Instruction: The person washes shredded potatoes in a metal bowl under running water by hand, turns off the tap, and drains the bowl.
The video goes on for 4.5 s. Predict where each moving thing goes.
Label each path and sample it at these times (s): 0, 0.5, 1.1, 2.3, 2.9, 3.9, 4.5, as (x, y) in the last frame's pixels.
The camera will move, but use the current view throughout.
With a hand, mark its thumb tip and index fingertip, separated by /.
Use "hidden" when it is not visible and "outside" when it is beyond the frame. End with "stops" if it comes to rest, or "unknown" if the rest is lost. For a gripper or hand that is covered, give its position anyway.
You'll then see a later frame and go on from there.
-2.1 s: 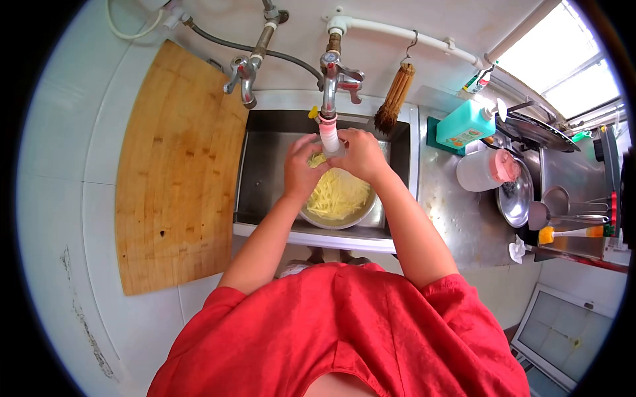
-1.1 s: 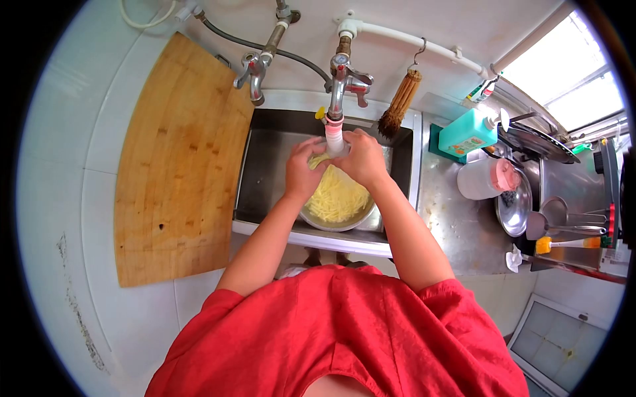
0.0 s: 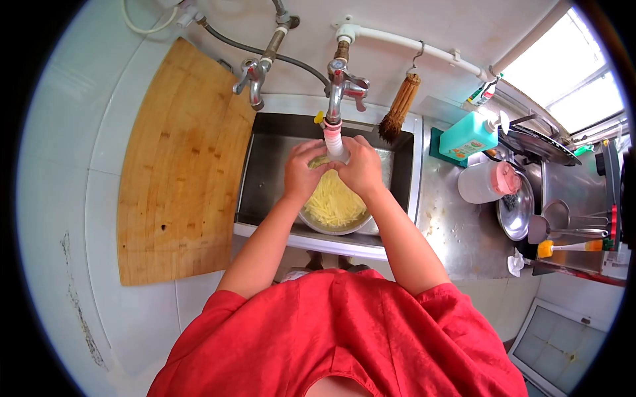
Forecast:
chrome tap lever handle: (353, 78) (353, 78) (353, 78) (345, 82) (284, 65) stops
left hand: (330, 166)/(326, 149) (316, 166)/(315, 149) (316, 160)/(326, 148) (369, 110)/(365, 77) (306, 122)/(299, 111) (321, 185)/(310, 172) (334, 178)/(330, 172)
right hand: (335, 164)/(342, 144) (320, 165)/(332, 149) (334, 165)/(341, 145) (330, 157)/(335, 144) (341, 172)/(351, 148) (338, 180)/(357, 165) (340, 185)/(351, 175)

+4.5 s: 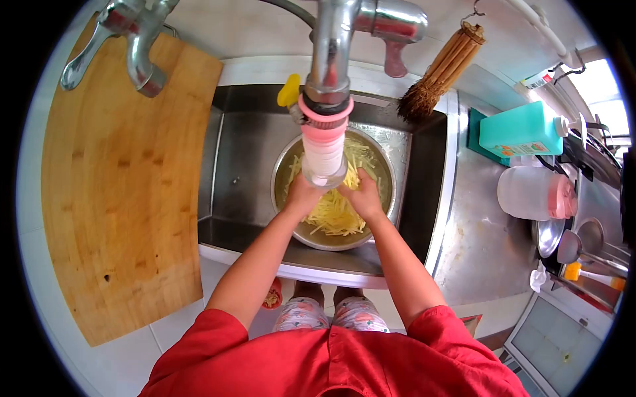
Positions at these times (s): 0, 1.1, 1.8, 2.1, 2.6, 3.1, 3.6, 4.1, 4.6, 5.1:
shredded potatoes: (334, 199) (338, 193) (337, 194) (341, 191) (337, 185) (335, 186) (336, 188) (337, 188) (340, 185) (335, 194)
left hand: (331, 178)/(325, 167) (320, 194)/(314, 167) (327, 175)/(323, 161) (330, 204)/(324, 163) (314, 161)/(326, 167) (315, 174)/(305, 172) (323, 181)/(319, 168) (315, 188)/(309, 194) (322, 188)/(319, 174) (309, 186)/(308, 195)
right hand: (340, 185)/(355, 169) (348, 184)/(355, 171) (334, 189)/(349, 160) (353, 191)/(362, 168) (342, 177)/(345, 174) (353, 177)/(365, 165) (346, 184)/(344, 174) (353, 188)/(370, 178) (340, 198)/(346, 176) (344, 195)/(359, 183)

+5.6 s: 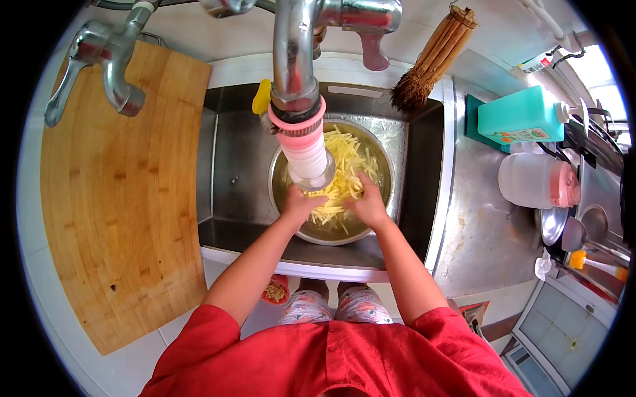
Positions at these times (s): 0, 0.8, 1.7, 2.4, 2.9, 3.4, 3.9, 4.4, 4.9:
left hand: (325, 197)/(316, 178) (329, 205)/(331, 163) (314, 189)/(318, 157) (313, 205)/(318, 172) (291, 171)/(288, 159) (281, 166)/(285, 158) (284, 170)/(289, 162) (287, 174)/(289, 164) (289, 174)/(285, 164)
right hand: (344, 202)/(351, 174) (341, 181)/(343, 155) (327, 184)/(335, 156) (324, 191)/(320, 166) (318, 190)/(312, 165) (303, 198)/(296, 177) (302, 205)/(288, 192) (325, 194)/(320, 178) (325, 193)/(325, 164)

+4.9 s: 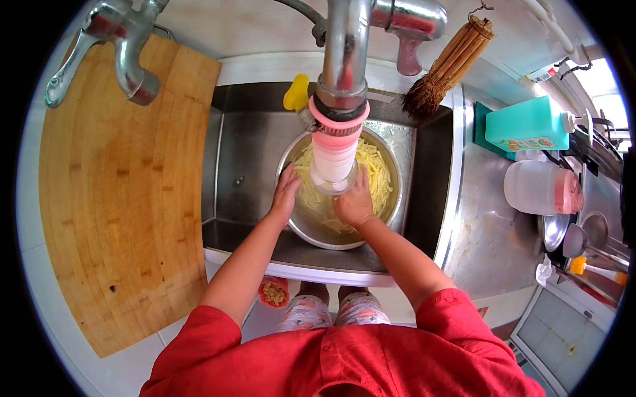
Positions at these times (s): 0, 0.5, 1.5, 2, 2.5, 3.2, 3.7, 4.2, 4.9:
left hand: (297, 176)/(293, 166) (304, 181)/(301, 172) (319, 182)/(312, 163) (310, 198)/(297, 173) (318, 181)/(315, 184) (324, 187)/(326, 178) (304, 167)/(311, 178) (317, 208)/(318, 173) (317, 215)/(323, 180)
right hand: (333, 197)/(333, 167) (339, 184)/(353, 157) (345, 175)/(355, 151) (337, 171)/(347, 149) (342, 182)/(362, 167) (329, 182)/(341, 170) (338, 179)/(354, 173) (362, 201)/(368, 163) (356, 200)/(349, 171)

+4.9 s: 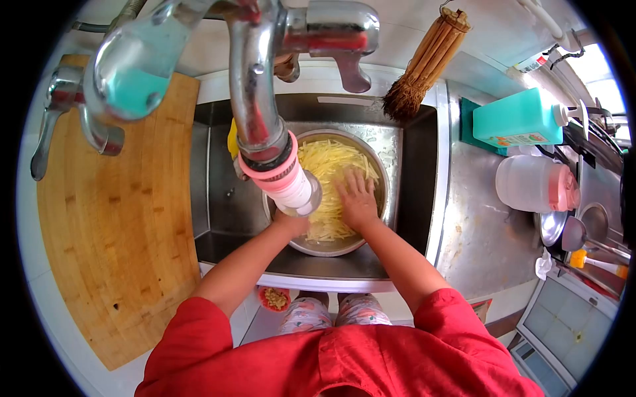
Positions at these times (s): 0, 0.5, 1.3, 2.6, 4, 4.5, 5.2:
shredded potatoes: (329, 189) (328, 192) (329, 192) (334, 188) (330, 189) (330, 189) (318, 196)
left hand: (307, 223)/(310, 188) (316, 223)/(323, 175) (324, 225)/(311, 176) (303, 203)/(294, 176) (318, 228)/(324, 214) (317, 237)/(322, 219) (271, 195)/(266, 176)
right hand: (344, 206)/(335, 178) (332, 195)/(330, 168) (332, 194)/(339, 164) (320, 217)/(312, 193) (346, 207)/(337, 193) (361, 202)/(368, 181) (365, 221)/(369, 210)

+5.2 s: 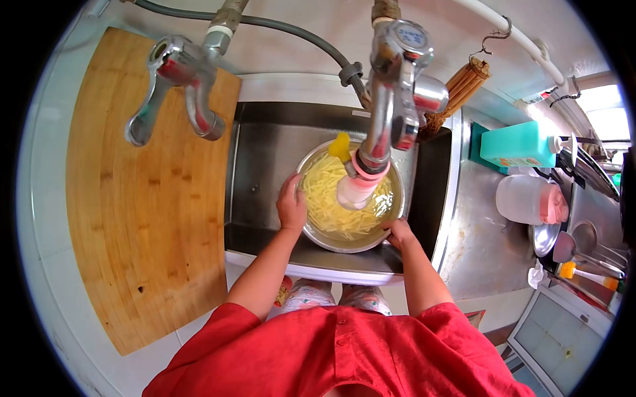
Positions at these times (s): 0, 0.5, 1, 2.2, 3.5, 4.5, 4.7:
round metal bowl: (351, 196) (346, 195) (342, 196) (322, 211) (306, 208) (418, 229) (437, 235)
shredded potatoes: (343, 198) (343, 193) (340, 193) (319, 212) (302, 206) (422, 229) (442, 235)
left hand: (301, 193)/(298, 175) (322, 187)/(317, 164) (321, 184)/(316, 159) unknown
right hand: (381, 223)/(384, 214) (379, 227)/(378, 215) (379, 233)/(378, 217) (370, 260)/(372, 230) (355, 249)/(356, 215) (447, 282)/(452, 255) (463, 288)/(471, 258)

